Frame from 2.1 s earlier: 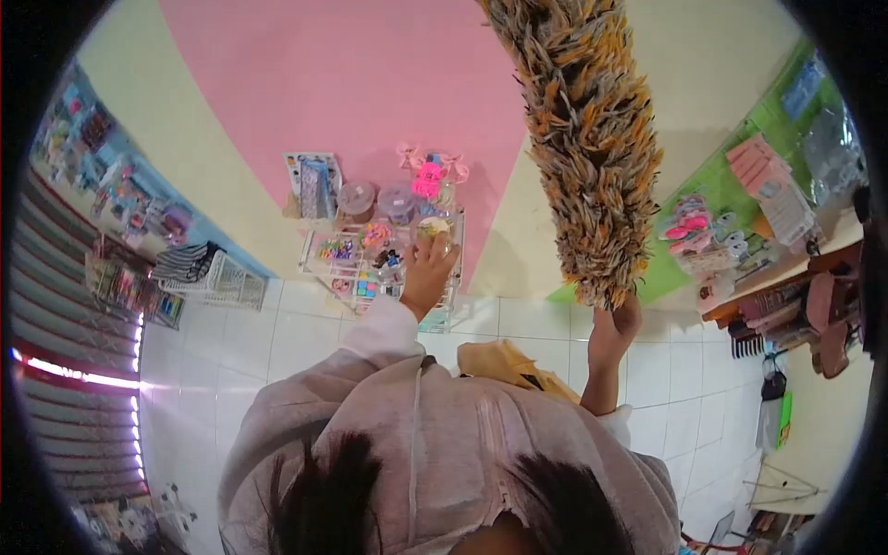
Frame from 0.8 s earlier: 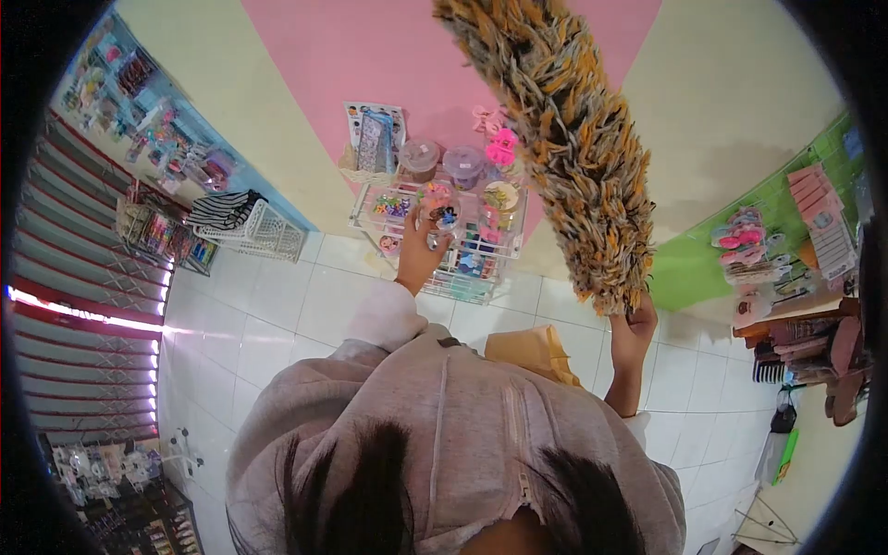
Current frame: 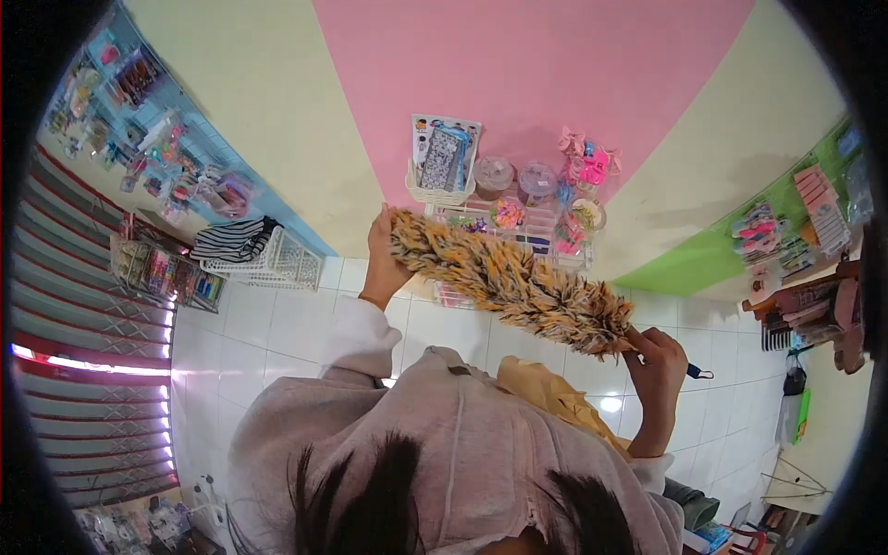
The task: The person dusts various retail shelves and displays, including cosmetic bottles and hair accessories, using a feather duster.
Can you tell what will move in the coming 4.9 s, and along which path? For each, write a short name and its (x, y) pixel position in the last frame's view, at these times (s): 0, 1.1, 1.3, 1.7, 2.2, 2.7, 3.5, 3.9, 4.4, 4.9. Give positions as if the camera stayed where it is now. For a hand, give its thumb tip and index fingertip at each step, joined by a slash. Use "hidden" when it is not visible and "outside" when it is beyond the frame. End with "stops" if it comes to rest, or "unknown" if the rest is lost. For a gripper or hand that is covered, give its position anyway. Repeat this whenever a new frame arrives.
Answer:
orange and grey feather duster: (516, 283) (511, 272) (515, 261) (527, 292) (545, 289) (621, 277) (668, 238) (587, 203) (463, 244) (323, 286)
small clear jar of dark hair clips: hidden (405, 245) (401, 235) (389, 214) (430, 224) (477, 230) (516, 241) (506, 250) stops
left hand: (429, 253)/(388, 203) (417, 249)/(386, 214) (411, 244)/(389, 222) (408, 222)/(391, 207) (449, 240)/(437, 221) (508, 250)/(499, 228) (550, 258)/(544, 226) (527, 268)/(525, 233) (418, 296)/(406, 268) (267, 321)/(256, 303)
right hand: (631, 350)/(631, 333) (615, 357)/(625, 356) (618, 363)/(625, 364) (603, 370)/(610, 374) (618, 378)/(625, 385) (674, 400)/(676, 406) (707, 374)/(703, 373) (672, 326)/(669, 327) (576, 322)/(576, 323) (404, 339)/(427, 329)

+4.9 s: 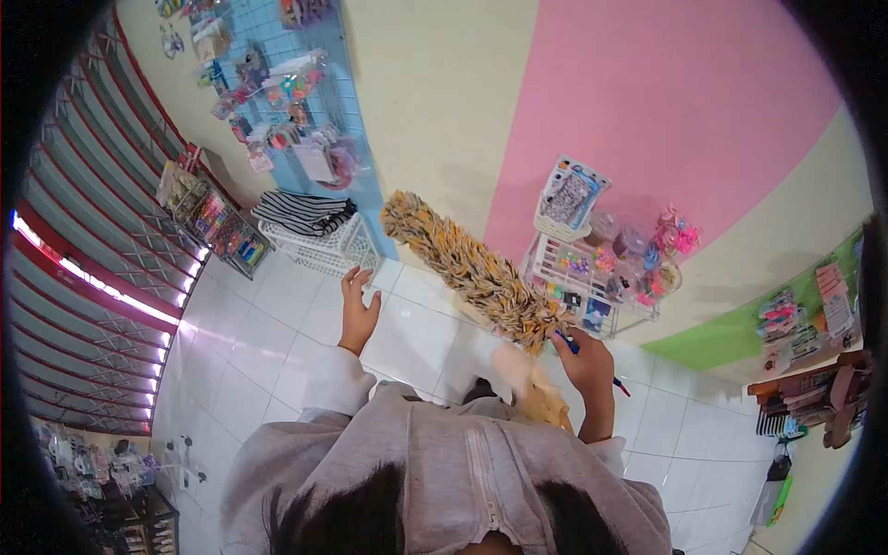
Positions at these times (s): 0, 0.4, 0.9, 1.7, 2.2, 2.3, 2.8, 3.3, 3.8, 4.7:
orange and grey feather duster: (480, 275) (400, 230) (354, 174) (327, 214) (355, 189) (348, 185) (329, 208) (299, 237) (290, 214) (231, 199)
left hand: (377, 296)/(371, 273) (324, 251)/(319, 232) (286, 193)/(282, 178) (313, 159)/(308, 158) (313, 161)/(315, 157) (315, 164)/(316, 159) (316, 171)/(315, 165) (311, 180)/(310, 178) (276, 177)/(275, 173) (234, 186)/(236, 183)
right hand: (557, 337)/(567, 334) (474, 269)/(487, 259) (404, 194)/(416, 189) (335, 252)/(353, 252) (326, 250)/(345, 266) (320, 247)/(339, 261) (314, 252)/(330, 265) (297, 274)/(312, 286) (289, 244)/(304, 254) (236, 231)/(247, 242)

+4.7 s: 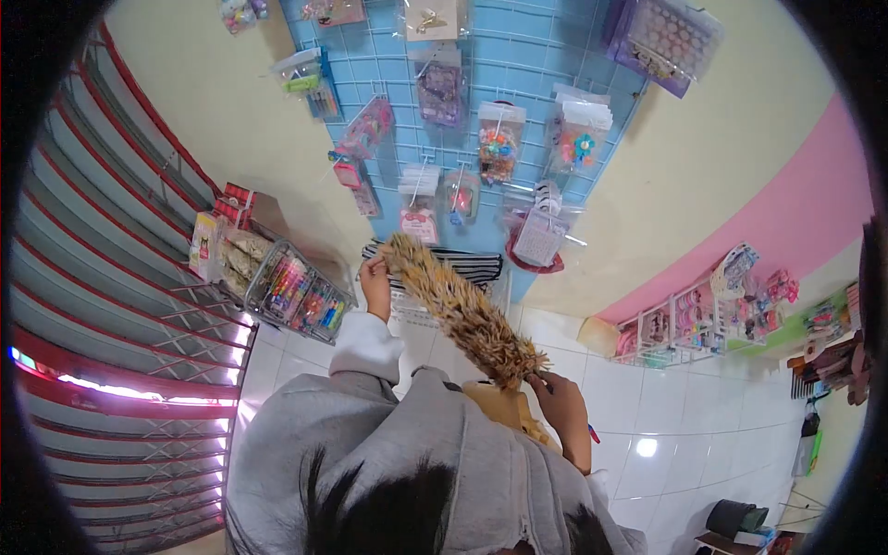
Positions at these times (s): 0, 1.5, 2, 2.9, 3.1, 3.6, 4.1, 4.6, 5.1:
orange and grey feather duster: (465, 314) (367, 254) (363, 236) (358, 232) (364, 244) (358, 225) (362, 240) (359, 224) (371, 264)
left hand: (382, 264)/(381, 259) (359, 174)/(327, 155) (358, 170)/(332, 150) (353, 179)/(338, 161) (351, 181)/(339, 164) (348, 177)/(337, 162) (348, 181)/(338, 163) (353, 181)/(341, 166) (351, 188)/(341, 168)
right hand: (532, 376)/(539, 382) (390, 310)/(408, 319) (377, 286)/(390, 301) (370, 280)/(383, 291) (375, 291)/(391, 303) (369, 277)/(384, 288) (377, 292)/(391, 303) (372, 278)/(387, 287) (389, 312)/(407, 323)

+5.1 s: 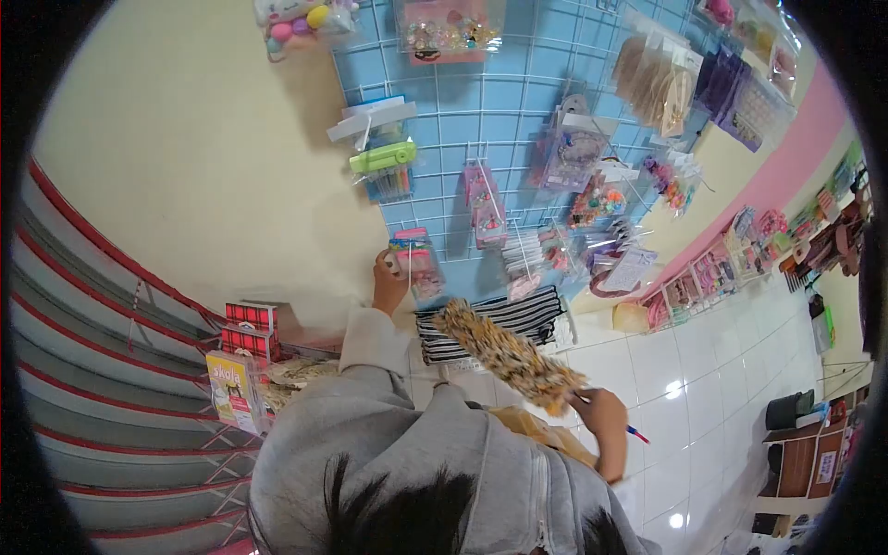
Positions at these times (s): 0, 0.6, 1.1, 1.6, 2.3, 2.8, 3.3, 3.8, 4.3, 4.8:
orange and grey feather duster: (513, 358) (496, 288) (500, 308) (484, 302) (548, 358) (597, 347) (584, 327) (588, 321) (579, 296) (517, 363)
left hand: (413, 272)/(388, 252) (357, 171)/(331, 146) (392, 157)/(379, 129) (383, 164)/(377, 136) (493, 231)/(502, 209) (496, 227)/(496, 190) (520, 240)/(471, 177) (514, 236)/(474, 175) stops
right hand: (569, 399)/(580, 399) (604, 402)/(599, 401) (582, 395)/(588, 394) (575, 391)/(576, 389) (624, 441)/(624, 439) (652, 462)/(646, 466) (647, 457)/(640, 461) (648, 454)/(642, 459) (633, 421)/(632, 422) (590, 433)/(598, 429)

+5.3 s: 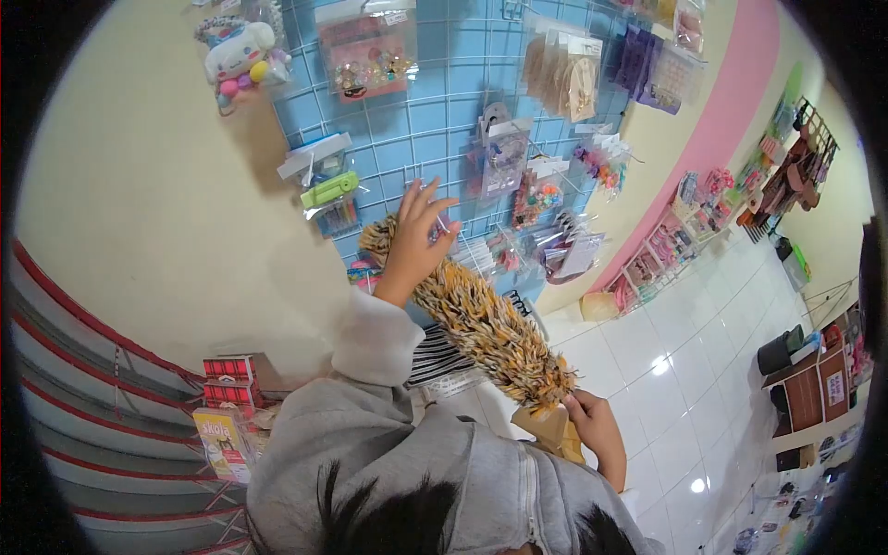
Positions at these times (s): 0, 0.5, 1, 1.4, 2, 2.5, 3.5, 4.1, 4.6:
orange and grey feather duster: (479, 322) (500, 327) (560, 354) (671, 257) (614, 267) (659, 210) (694, 187) (673, 206) (658, 214)
bunch of beige jewelry card packets: (562, 72) (562, 72) (562, 72) (562, 72) (554, 65) (549, 59) (553, 70) (528, 61) (541, 68)
left hand: (454, 226)/(449, 200) (444, 216)/(447, 210) (442, 217)/(449, 205) (447, 226)/(451, 194) (594, 97)/(521, 45) (574, 80)/(536, 61) (590, 81)/(561, 86) (568, 61)/(539, 70) (596, 89)/(575, 63)
right hand: (566, 398)/(569, 407) (558, 404)/(554, 425) (653, 448)/(654, 466) (682, 419)/(675, 426) (675, 391)/(667, 403) (704, 332)/(697, 350) (724, 304)/(719, 317) (721, 315)/(716, 327) (715, 313)/(710, 328)

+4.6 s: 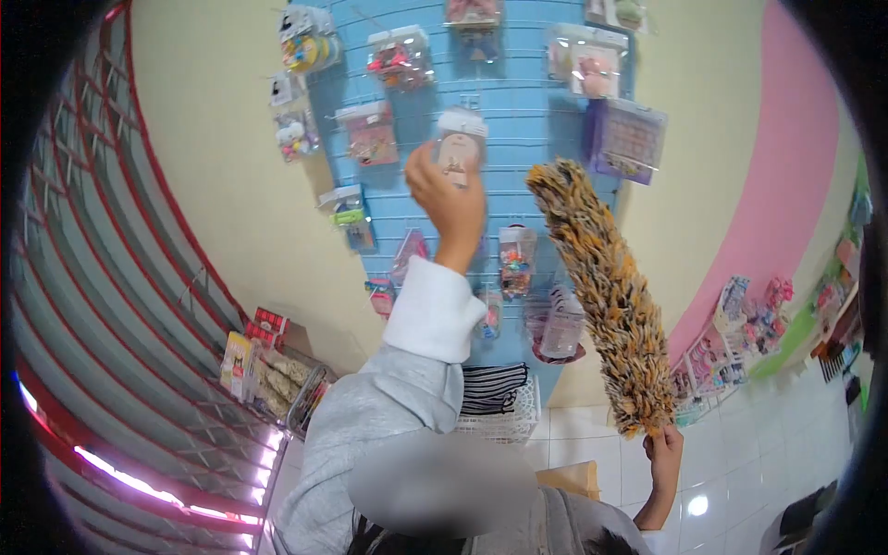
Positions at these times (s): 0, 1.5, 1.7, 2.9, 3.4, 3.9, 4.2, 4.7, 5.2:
orange and grey feather duster: (610, 294) (601, 273) (586, 265) (357, 245) (371, 211) (393, 246) (400, 198) (373, 248) (457, 200)
bunch of beige jewelry card packets: (459, 148) (478, 137) (478, 135) (478, 135) (478, 135) (478, 135) (478, 135) (478, 135) hidden
packet with white bunny accessory and colored beads: (293, 133) (293, 133) (293, 133) (295, 125) (292, 101) (303, 116) (291, 133) stops
left hand: (471, 161)/(432, 144) (510, 160)/(450, 117) (472, 165)/(430, 130) (256, 139)/(286, 126) (290, 134)/(289, 119) (300, 131)/(289, 117) (273, 131)/(291, 122) (269, 131)/(295, 123) (266, 151)/(270, 137)
right hand: (658, 423)/(650, 440) (646, 413)/(639, 419) (642, 408)/(634, 405) (417, 359)/(419, 352) (403, 353)/(403, 351) (426, 393)/(425, 396) (406, 366)/(409, 358) (407, 381)/(408, 376) (443, 373)/(440, 364)

